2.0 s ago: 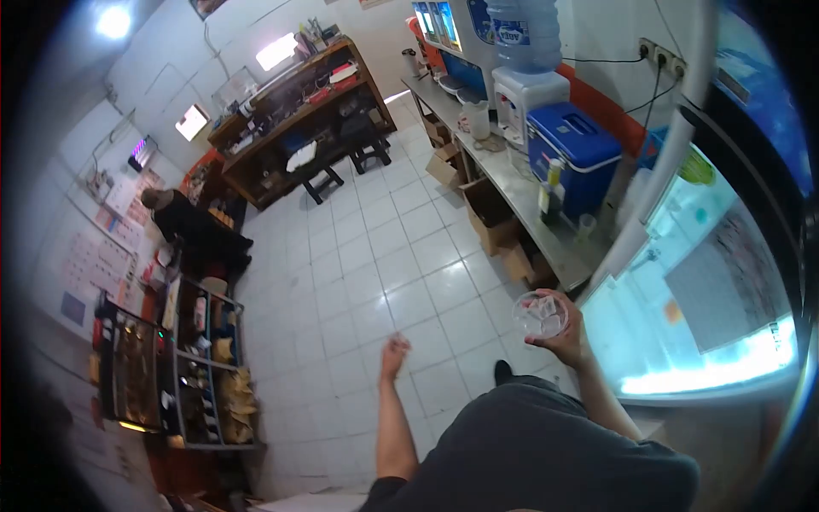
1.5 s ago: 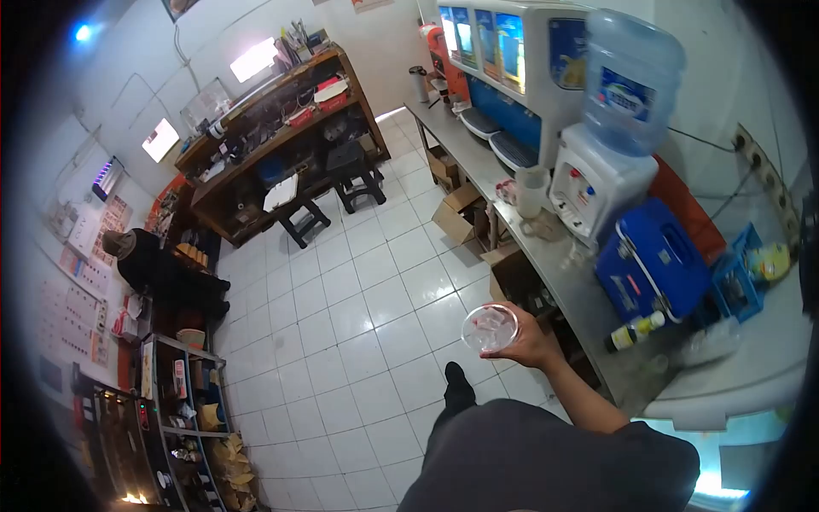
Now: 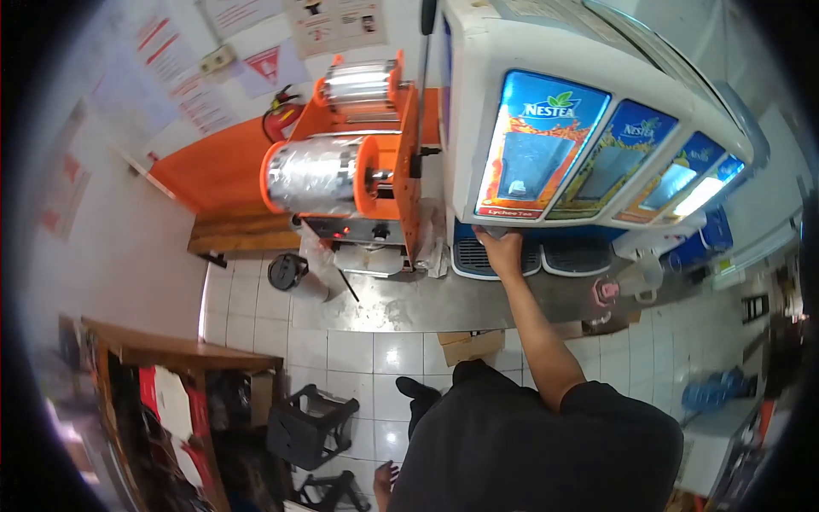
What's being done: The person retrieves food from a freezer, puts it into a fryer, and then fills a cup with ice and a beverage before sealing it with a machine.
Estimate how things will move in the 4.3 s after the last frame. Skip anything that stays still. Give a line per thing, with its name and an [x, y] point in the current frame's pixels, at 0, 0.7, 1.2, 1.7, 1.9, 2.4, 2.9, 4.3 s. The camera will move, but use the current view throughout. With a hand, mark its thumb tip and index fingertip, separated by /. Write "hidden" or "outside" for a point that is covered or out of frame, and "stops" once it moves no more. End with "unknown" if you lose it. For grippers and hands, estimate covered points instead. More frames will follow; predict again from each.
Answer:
left hand: [391, 456]/[394, 455] [396, 431]/[390, 427] [411, 413]/[404, 409] [408, 425]/[405, 423] [406, 427]/[404, 425] [389, 419]/[385, 416] stops

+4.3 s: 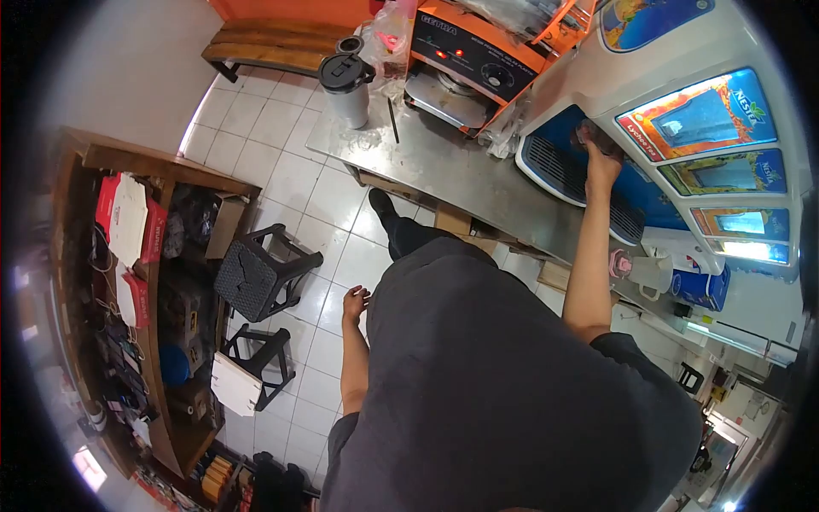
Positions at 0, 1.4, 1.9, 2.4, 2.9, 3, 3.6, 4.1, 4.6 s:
left hand: [365, 286]/[361, 282] [375, 302]/[374, 300] [373, 298]/[369, 295] stops

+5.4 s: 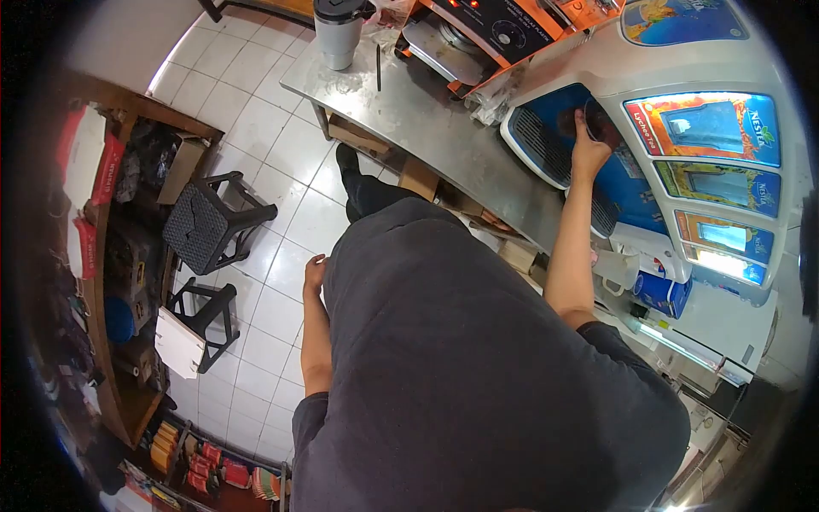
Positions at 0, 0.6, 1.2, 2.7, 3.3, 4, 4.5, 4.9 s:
clear plastic cup: [586, 123] [588, 124] [589, 123] [592, 127] [582, 135] [480, 60] [473, 42] [448, 57]
metal sliding tray of the cup sealer: [445, 49] [445, 49] [445, 49] [427, 73] [437, 85] stops
left hand: [328, 255]/[324, 251] [328, 253]/[324, 249] [326, 249]/[322, 245] [389, 116]/[394, 103] [360, 104]/[342, 85] [496, 79]/outside [476, 56]/[488, 3] [448, 70]/[455, 26]
right hand: [576, 108]/[598, 110] [577, 109]/[596, 110] [579, 107]/[595, 108] [585, 111]/[607, 118] [567, 126]/[605, 133] [461, 75]/[514, 42] [515, 93]/[537, 69] [560, 69]/[570, 49]

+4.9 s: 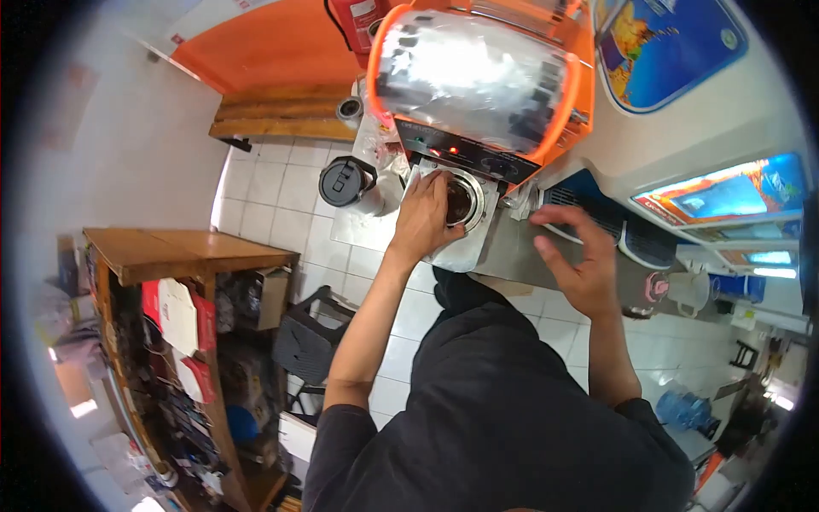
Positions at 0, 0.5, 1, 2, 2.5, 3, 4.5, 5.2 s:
clear plastic cup: [457, 201] [418, 220] [415, 236] hidden hidden hidden hidden hidden
metal sliding tray of the cup sealer: [462, 225] [462, 225] [436, 222] [446, 180] [446, 174] [451, 177] [455, 208] [455, 208]
cup sealer lever with black grip: hidden hidden hidden hidden [636, 0] [583, 223] [601, 225] [669, 2]
roll of sealing film with orange ends: [471, 82] [437, 78] [481, 63] [473, 78] stops
left hand: [460, 222]/[448, 174] [417, 233]/[381, 207] [413, 267]/[414, 259] [443, 187]/[446, 189] [450, 173]/[451, 177] [454, 172]/[457, 174] [357, 330]/[359, 321] [450, 255]/[455, 232]
right hand: [543, 238]/[548, 206] [429, 136]/[390, 65] [456, 106]/[456, 30] unknown

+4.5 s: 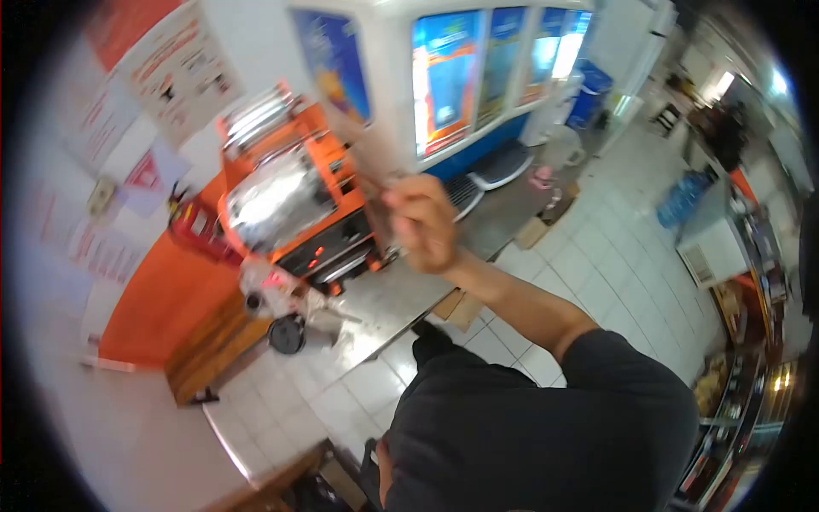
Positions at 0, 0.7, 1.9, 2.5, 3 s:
clear plastic cup: hidden hidden [353, 280] [350, 280] [324, 322]
cup sealer lever with black grip: [377, 188] [306, 63] hidden hidden hidden
left hand: [404, 427]/[401, 423] [388, 312]/[379, 299] [398, 353]/[390, 326] [370, 290]/[320, 269] [352, 316]/[276, 327]
right hand: [398, 212]/[393, 203] [273, 227]/[243, 183] [381, 253]/[370, 267] [373, 255]/[357, 267] [402, 327]/[395, 328]

